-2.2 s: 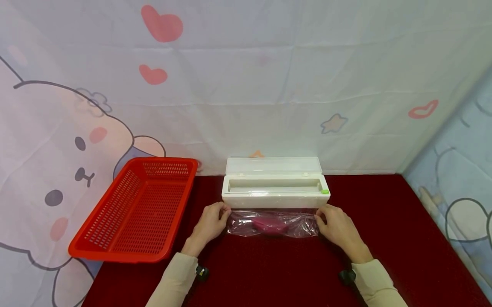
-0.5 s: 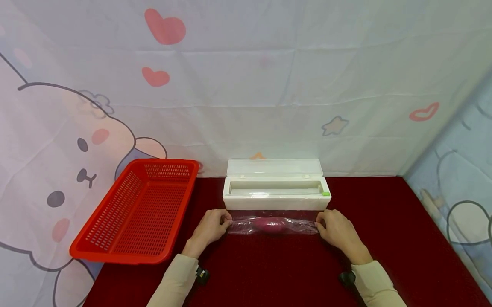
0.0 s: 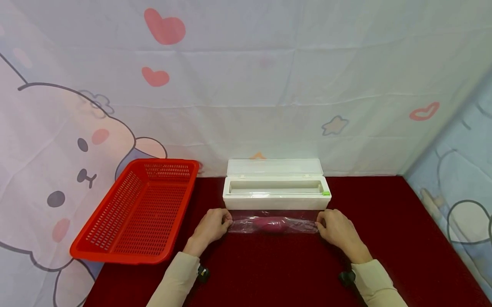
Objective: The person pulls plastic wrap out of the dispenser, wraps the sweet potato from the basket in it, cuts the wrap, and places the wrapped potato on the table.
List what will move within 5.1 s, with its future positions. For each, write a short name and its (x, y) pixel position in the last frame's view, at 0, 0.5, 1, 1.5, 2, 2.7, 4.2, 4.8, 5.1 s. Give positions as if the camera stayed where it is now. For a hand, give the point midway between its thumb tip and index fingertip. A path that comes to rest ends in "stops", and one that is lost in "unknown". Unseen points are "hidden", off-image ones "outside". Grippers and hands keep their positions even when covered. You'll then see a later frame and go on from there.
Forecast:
clear plastic wrap sheet: (274, 223) (274, 223) (275, 223) (285, 226) stops
left hand: (231, 218) (230, 218) (229, 218) (226, 217) (228, 214) (242, 206) (265, 198) (281, 192) (290, 189)
right hand: (312, 220) (313, 220) (316, 221) (317, 220) (318, 217) (321, 202) (316, 190) stops

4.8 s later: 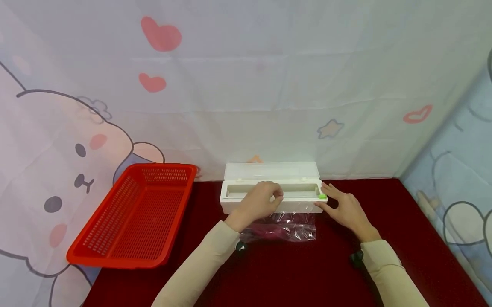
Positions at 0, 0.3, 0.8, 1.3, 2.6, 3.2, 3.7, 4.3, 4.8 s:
left hand: (278, 195) (287, 192) (297, 190) (305, 190) (315, 191) (318, 194) (316, 194) (314, 195) (312, 195)

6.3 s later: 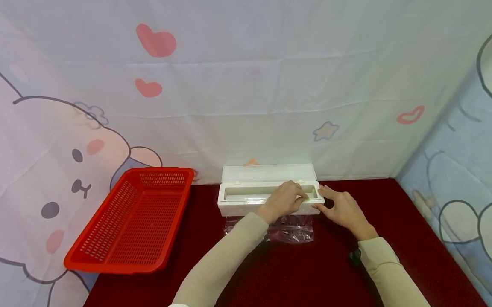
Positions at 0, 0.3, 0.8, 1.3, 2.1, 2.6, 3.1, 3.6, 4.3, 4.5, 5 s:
green slide cutter: (305, 199) (303, 198) (302, 199) (299, 199) (297, 200) (296, 199) (289, 199) (287, 199) (285, 199) (284, 199) (274, 200)
left hand: (301, 196) (299, 196) (299, 196) (296, 197) (294, 196) (293, 197) (286, 197) (285, 197) (283, 197) (282, 197) (272, 197)

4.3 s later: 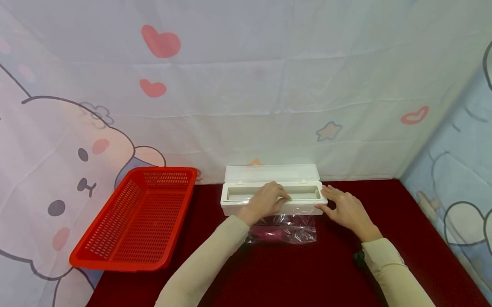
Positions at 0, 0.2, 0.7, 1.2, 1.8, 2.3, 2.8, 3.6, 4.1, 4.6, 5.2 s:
green slide cutter: (288, 199) (287, 199) (277, 200) (272, 199) (271, 200) (265, 200) (256, 200) (248, 199) (244, 200) (241, 200) (230, 199)
left hand: (285, 197) (285, 197) (275, 197) (271, 197) (270, 197) (263, 197) (255, 197) (249, 197) (245, 198) (242, 198) (231, 198)

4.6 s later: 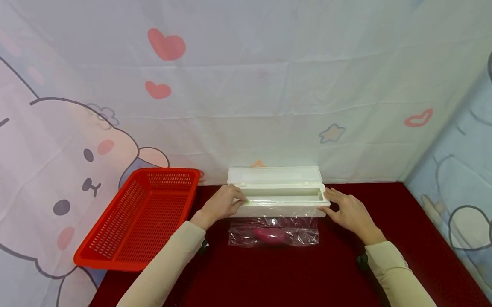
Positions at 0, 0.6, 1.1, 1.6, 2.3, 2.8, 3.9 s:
green slide cutter: (244, 201) (233, 201) stops
left hand: (245, 199) (233, 199) (227, 199) (227, 198) (229, 198) (234, 198) (238, 200)

